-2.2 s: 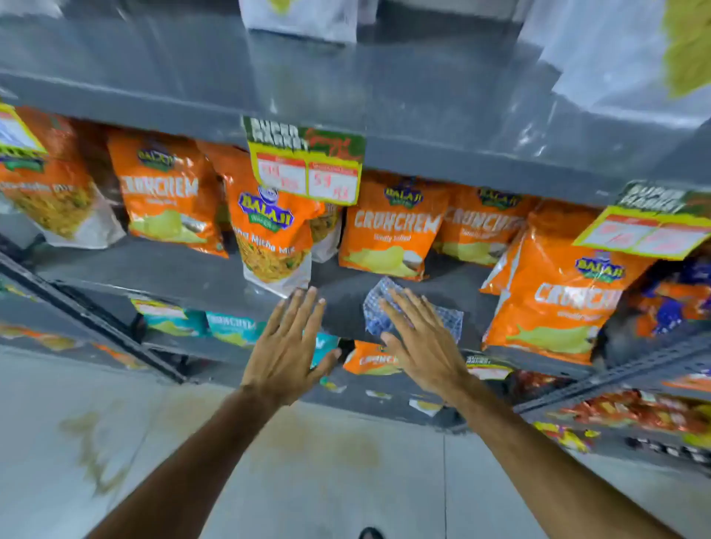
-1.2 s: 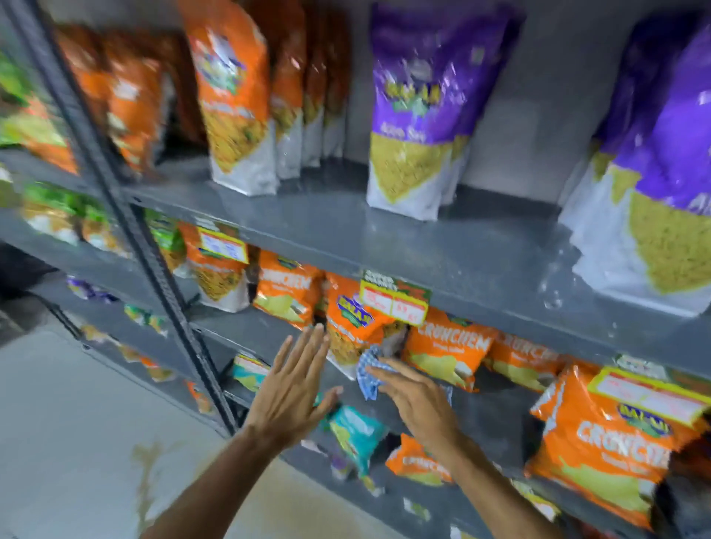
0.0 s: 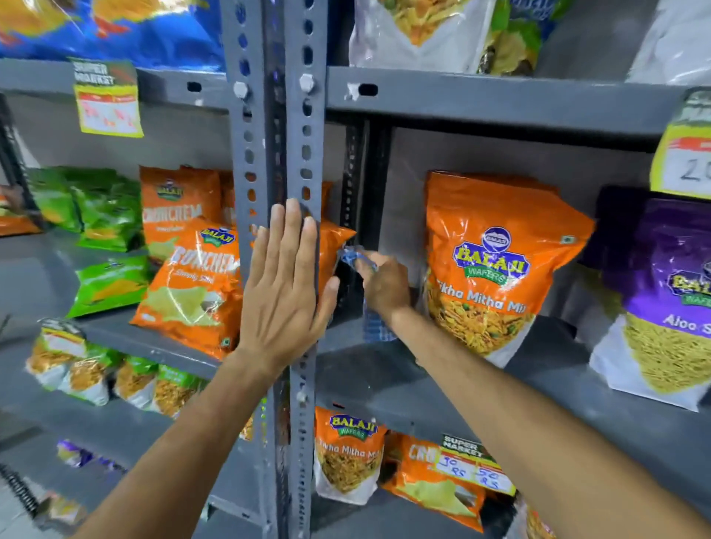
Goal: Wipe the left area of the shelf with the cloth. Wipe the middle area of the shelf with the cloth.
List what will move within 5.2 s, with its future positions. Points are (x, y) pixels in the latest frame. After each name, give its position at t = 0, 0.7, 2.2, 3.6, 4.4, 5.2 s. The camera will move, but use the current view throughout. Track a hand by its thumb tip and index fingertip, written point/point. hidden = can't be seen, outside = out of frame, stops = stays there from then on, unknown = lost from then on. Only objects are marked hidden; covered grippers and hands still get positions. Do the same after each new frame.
blue checkered cloth: (371, 300) (384, 336) (368, 361) (437, 415) (537, 338) (554, 390)
left hand: (328, 269)/(298, 215) (322, 268)/(298, 215) (322, 268)/(299, 215) (383, 383)/(382, 333) (436, 403)/(381, 350) (437, 404)/(380, 352)
right hand: (359, 262)/(355, 260) (354, 310)/(351, 314) (326, 322)/(316, 324) (414, 416)/(391, 396) (533, 298)/(524, 291) (535, 368)/(511, 352)

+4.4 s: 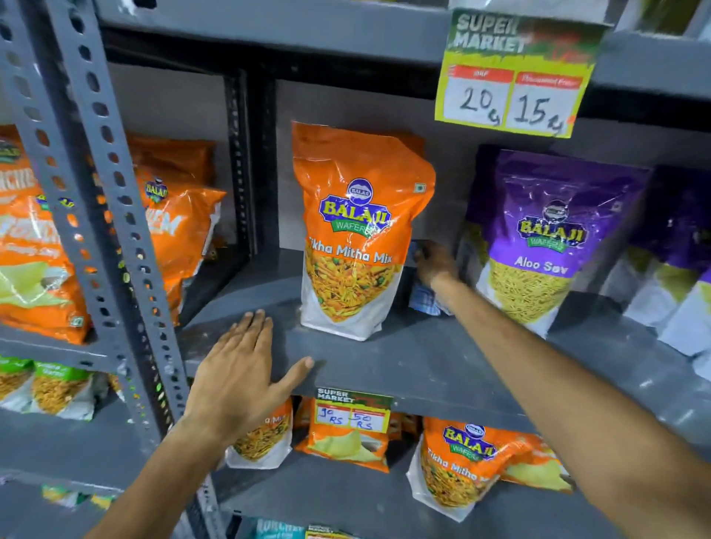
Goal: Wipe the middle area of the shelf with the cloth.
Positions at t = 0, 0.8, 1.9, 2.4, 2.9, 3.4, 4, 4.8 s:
blue checkered cloth: (425, 291) (433, 335) (485, 374) (449, 387) (446, 372) (503, 427) (648, 355) (589, 330)
left hand: (307, 358)/(264, 314) (309, 359)/(263, 317) (310, 360)/(264, 316) (310, 361)/(263, 317) (306, 360)/(263, 315) (449, 424)/(421, 337) (502, 422)/(447, 327) (496, 418)/(451, 328)
right hand: (418, 253)/(413, 248) (415, 317)/(397, 305) (461, 348)/(439, 333) (429, 373)/(401, 365) (423, 357)/(401, 340) (486, 411)/(456, 395) (626, 312)/(606, 298) (570, 310)/(549, 299)

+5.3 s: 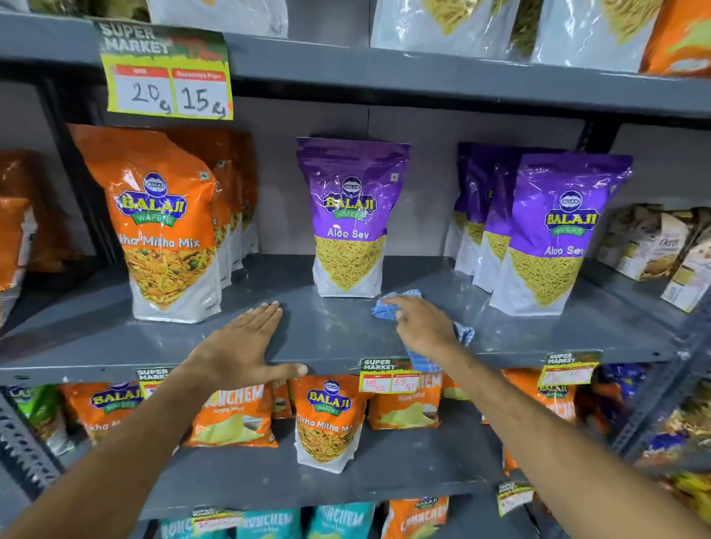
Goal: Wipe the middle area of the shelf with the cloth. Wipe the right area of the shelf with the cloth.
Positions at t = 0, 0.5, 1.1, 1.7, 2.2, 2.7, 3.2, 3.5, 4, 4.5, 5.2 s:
blue checkered cloth: (420, 329) (350, 312) (281, 260) (299, 303) (324, 309) (318, 297) (302, 281) (329, 299) (313, 295) (316, 307) (385, 338)
right hand: (402, 312)/(384, 297) (330, 299)/(325, 290) (269, 242)/(268, 225) (282, 278)/(282, 270) (348, 310)/(317, 301) (306, 276)/(290, 270) (288, 258)/(272, 253) (318, 279)/(301, 280) (306, 276)/(295, 287) (299, 293)/(282, 292) (363, 318)/(347, 310)

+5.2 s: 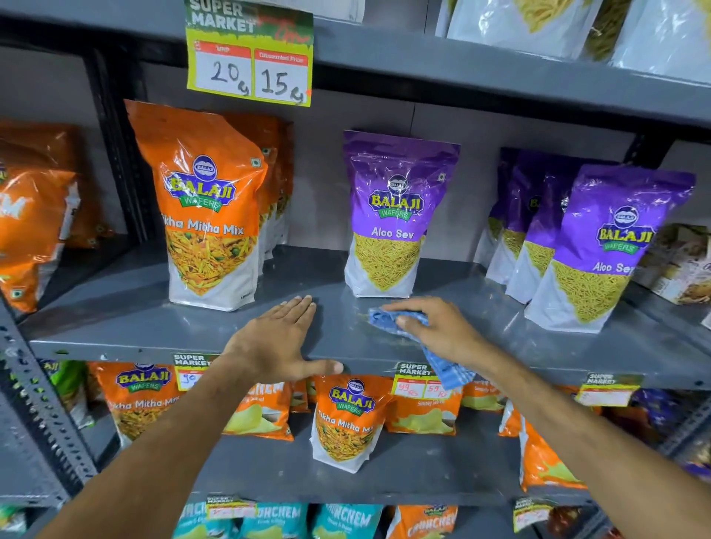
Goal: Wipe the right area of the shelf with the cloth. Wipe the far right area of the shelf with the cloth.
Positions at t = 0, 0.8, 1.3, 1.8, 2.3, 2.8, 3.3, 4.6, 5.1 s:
blue checkered cloth: (422, 342) (459, 332) (466, 362) (386, 352) (443, 341) (371, 368) (543, 383) hidden (648, 331)
left hand: (340, 365)/(315, 298) (339, 366)/(313, 298) (340, 367)/(315, 298) (341, 367)/(314, 299) (340, 366)/(314, 298) (329, 368)/(315, 300) (520, 392)/(474, 311) (570, 374)/(504, 306) (574, 373)/(502, 309)
right hand: (400, 319)/(384, 310) (433, 314)/(420, 299) (446, 330)/(429, 315) (363, 335)/(351, 319) (418, 310)/(414, 304) (336, 363)/(334, 346) (512, 370)/(500, 353) (570, 270)/(565, 273) (622, 316)/(604, 311)

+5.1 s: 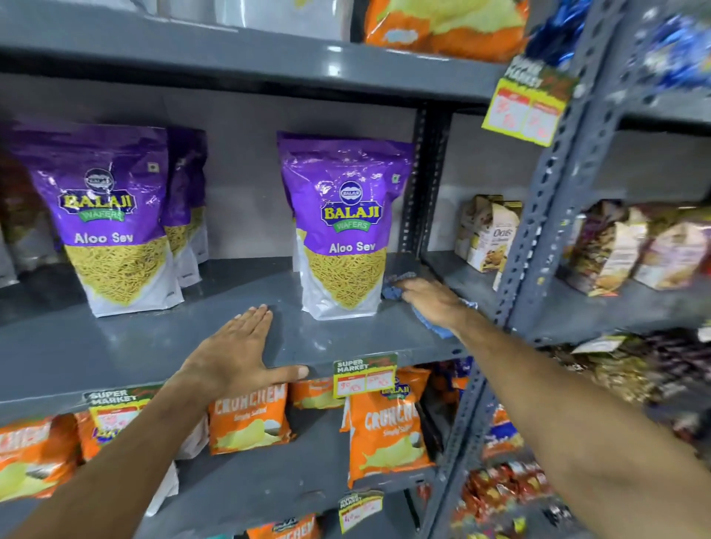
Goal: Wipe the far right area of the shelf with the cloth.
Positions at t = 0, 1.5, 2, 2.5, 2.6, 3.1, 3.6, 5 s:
blue checkered cloth: (424, 306) (420, 278) (425, 312) (432, 354) (442, 352) (376, 380) (300, 373) (284, 478)
left hand: (305, 368)/(269, 305) (304, 369)/(271, 301) (306, 368)/(270, 303) (305, 369)/(270, 304) (306, 368)/(269, 303) (305, 370)/(271, 304) (258, 405)/(220, 326) (245, 534)/(217, 485)
right hand: (398, 294)/(390, 291) (391, 257)/(378, 253) (409, 298)/(397, 291) (413, 324)/(393, 311) (430, 327)/(414, 308) (368, 339)/(352, 320) (280, 365)/(264, 339) (264, 503)/(256, 480)

